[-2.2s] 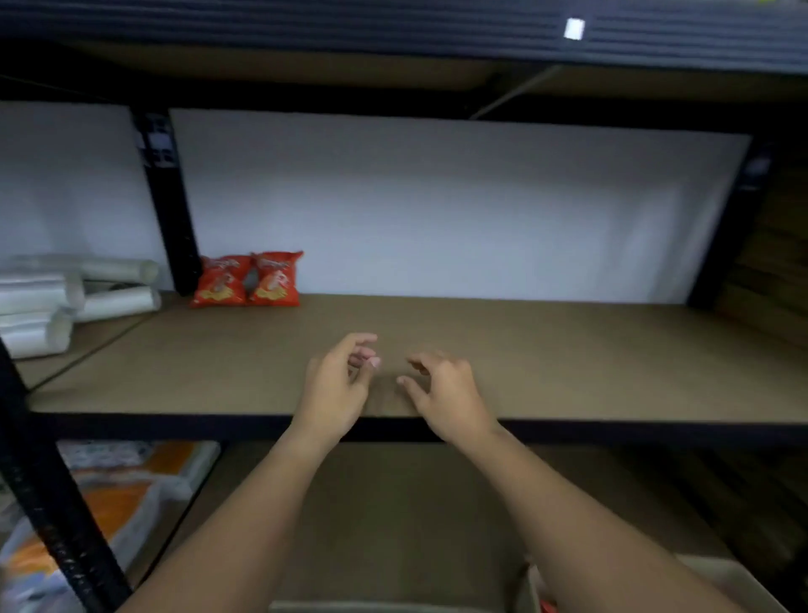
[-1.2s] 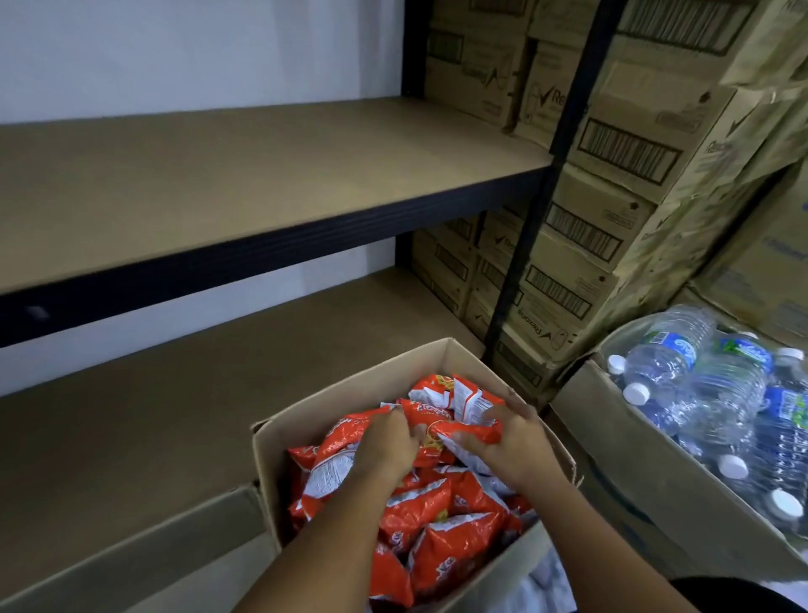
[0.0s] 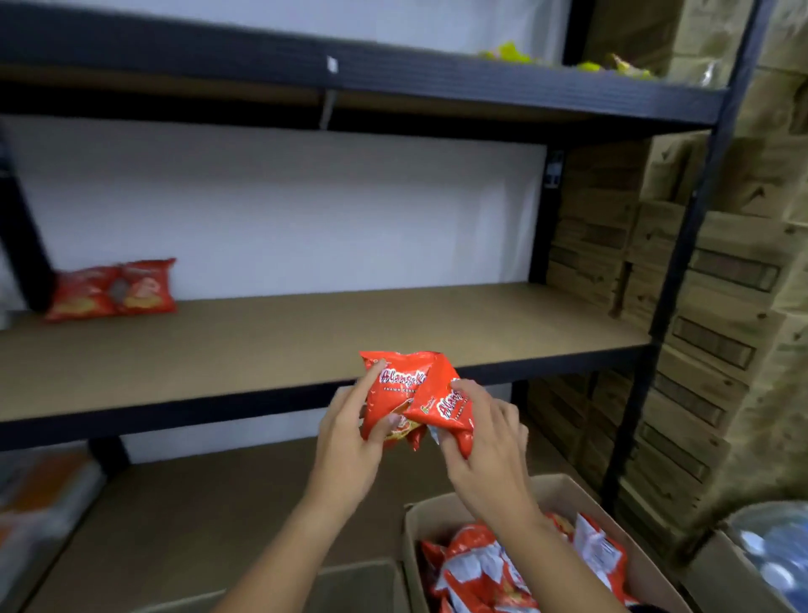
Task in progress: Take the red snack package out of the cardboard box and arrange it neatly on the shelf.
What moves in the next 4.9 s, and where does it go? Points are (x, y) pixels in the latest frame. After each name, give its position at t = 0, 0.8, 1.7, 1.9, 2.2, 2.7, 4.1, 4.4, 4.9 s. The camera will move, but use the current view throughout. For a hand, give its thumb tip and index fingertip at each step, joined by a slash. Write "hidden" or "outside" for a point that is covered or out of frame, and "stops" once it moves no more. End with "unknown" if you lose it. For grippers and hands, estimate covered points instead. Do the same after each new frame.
red snack packet: (394, 392) (205, 314) (209, 290) (209, 290) (208, 289) (202, 280) stops
red snack packet: (444, 402) (251, 291) (247, 279) stops
red snack packet: hidden hidden hidden hidden hidden hidden (477, 566) (473, 539) (398, 447)
red snack packet: hidden hidden hidden hidden hidden hidden outside (518, 588) (472, 465)
left hand: (398, 413)/(380, 364) (187, 318)/(168, 274) (188, 289)/(178, 258) (186, 293)/(178, 258) (186, 291)/(173, 259) (221, 319)/(217, 292) (478, 580)/(481, 554) (468, 538)/(463, 514) (386, 431)/(375, 408)
right hand: (437, 433)/(455, 384) (229, 297)/(252, 266) (225, 287)/(246, 257) (226, 285)/(248, 257) (223, 284)/(246, 254) (275, 317)/(289, 300) outside/(516, 597) (527, 592)/(525, 560) (475, 462)/(483, 443)

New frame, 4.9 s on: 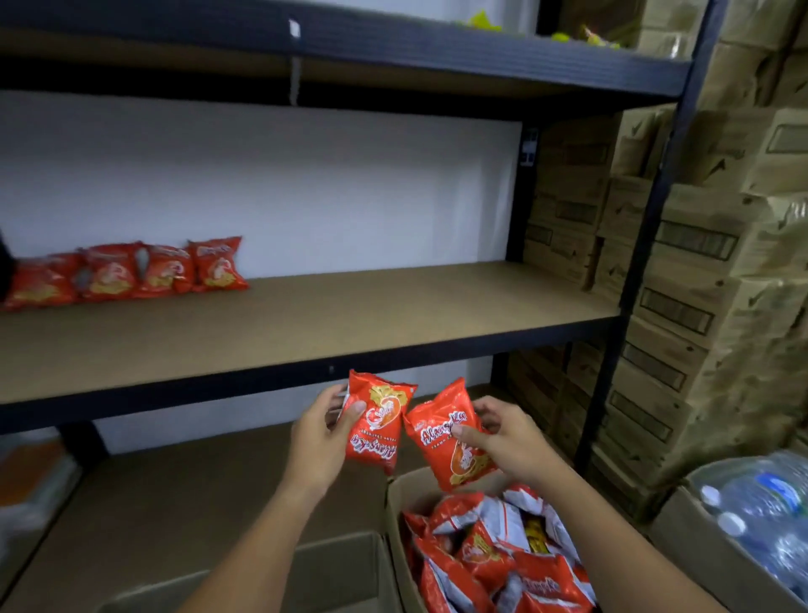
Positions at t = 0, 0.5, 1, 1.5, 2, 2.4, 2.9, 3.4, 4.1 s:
red snack packet: (376, 420) (182, 324) (125, 306) (134, 291) (134, 287) (134, 288) (146, 289) (164, 274) (163, 272)
red snack packet: (448, 434) (279, 323) (220, 303) (225, 306) (225, 304) (222, 298) (208, 283) (216, 269) (220, 265)
left hand: (364, 405)/(353, 383) (182, 324)/(153, 297) (158, 331)/(119, 295) (125, 303)/(100, 277) (137, 300)/(64, 262) (107, 285)/(84, 260) (136, 267)/(141, 248) (172, 275)/(166, 245) (170, 294)/(147, 262)
right hand: (451, 431)/(459, 413) (282, 308)/(294, 301) (217, 288)/(236, 283) (222, 293)/(237, 289) (222, 292)/(236, 289) (220, 285)/(247, 262) (210, 273)/(220, 245) (217, 260)/(223, 239) (233, 279)/(249, 254)

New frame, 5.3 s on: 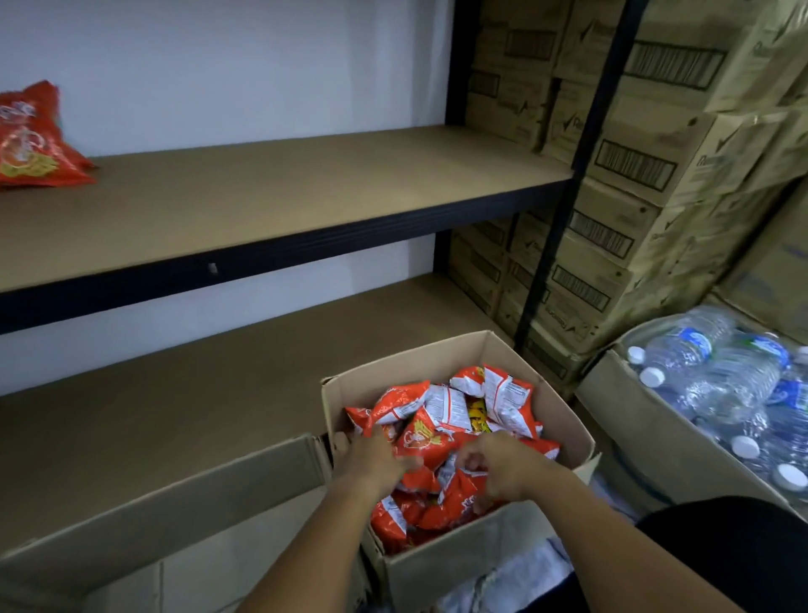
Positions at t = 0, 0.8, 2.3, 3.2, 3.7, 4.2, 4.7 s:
red snack packet: (407, 470) (367, 429) outside outside outside outside outside
red snack packet: (462, 478) (437, 436) outside outside outside outside outside
left hand: (423, 458)/(382, 426) (384, 440)/(360, 408) outside outside outside outside outside
right hand: (475, 511)/(458, 467) (452, 437)/(455, 399) outside outside outside outside outside

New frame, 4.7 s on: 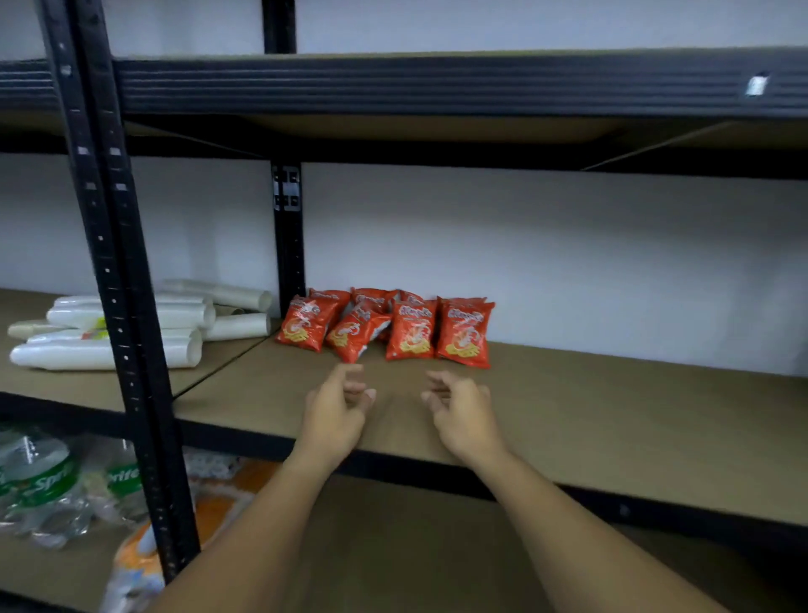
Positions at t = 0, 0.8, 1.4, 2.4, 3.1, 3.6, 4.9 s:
red snack packet: hidden outside outside outside (445, 424) (422, 358) (423, 342)
red snack packet: hidden hidden outside outside (534, 419) (473, 360) (464, 343)
left hand: (372, 392)/(363, 370) outside outside outside (481, 385)/(381, 355) (431, 345)/(397, 315) (427, 326)/(398, 298)
right hand: (426, 393)/(427, 375) outside outside outside (527, 436)/(594, 381) (465, 376)/(501, 326) (459, 356)/(491, 310)

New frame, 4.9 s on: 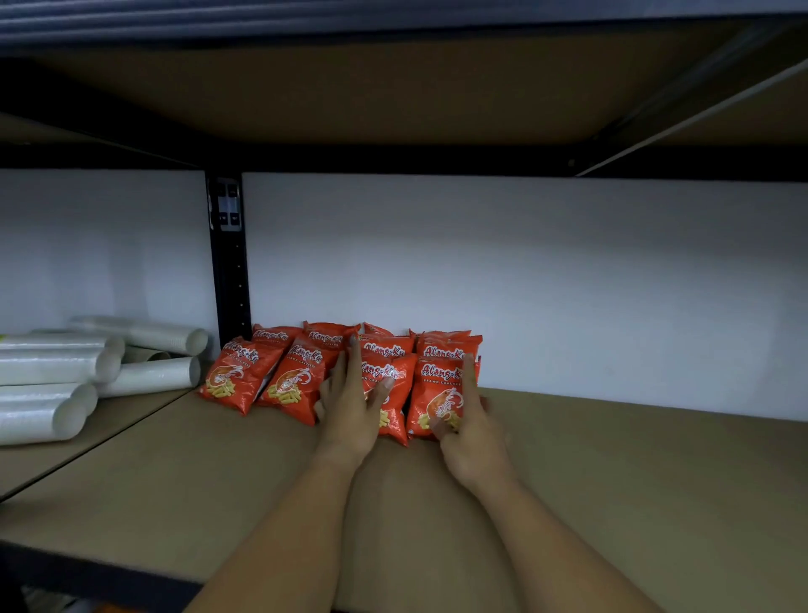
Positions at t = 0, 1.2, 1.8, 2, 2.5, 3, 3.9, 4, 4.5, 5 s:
red snack packet: outside outside outside outside outside outside (363, 520) (335, 489) (264, 417) (213, 386)
red snack packet: hidden hidden hidden hidden hidden hidden (539, 595) (476, 533) (352, 429) (273, 396)
left hand: (389, 374)/(353, 337) outside outside outside outside outside (404, 559)/(321, 451) (379, 517)/(291, 429) (289, 418)/(234, 384) (228, 387)/(179, 358)
right hand: (432, 414)/(472, 351) outside unknown

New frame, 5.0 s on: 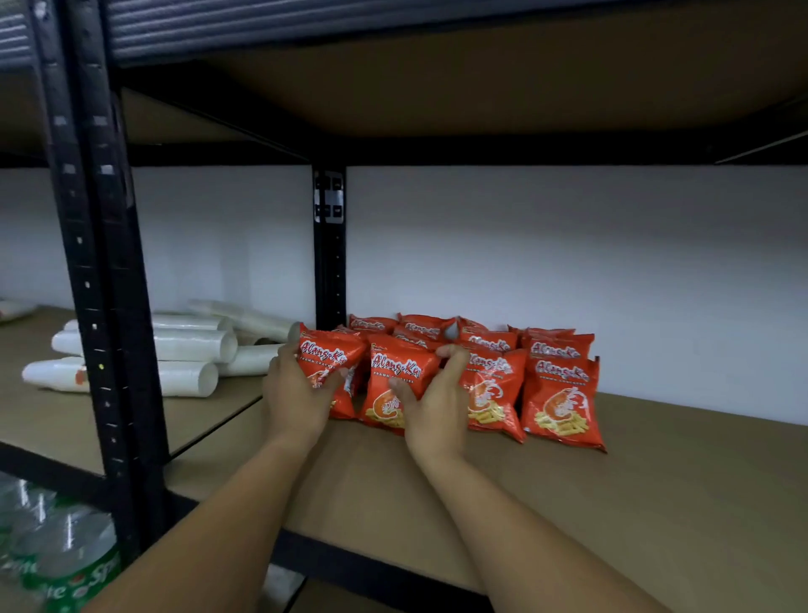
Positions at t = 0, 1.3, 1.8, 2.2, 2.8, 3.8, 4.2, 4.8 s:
red snack packet: hidden hidden hidden hidden hidden outside hidden (625, 541)
red snack packet: hidden hidden hidden hidden hidden hidden outside (805, 523)
left hand: (344, 371)/(300, 341) (346, 428)/(316, 381) outside outside unknown
right hand: (394, 379)/(435, 356) (481, 502)/(487, 467) outside unknown

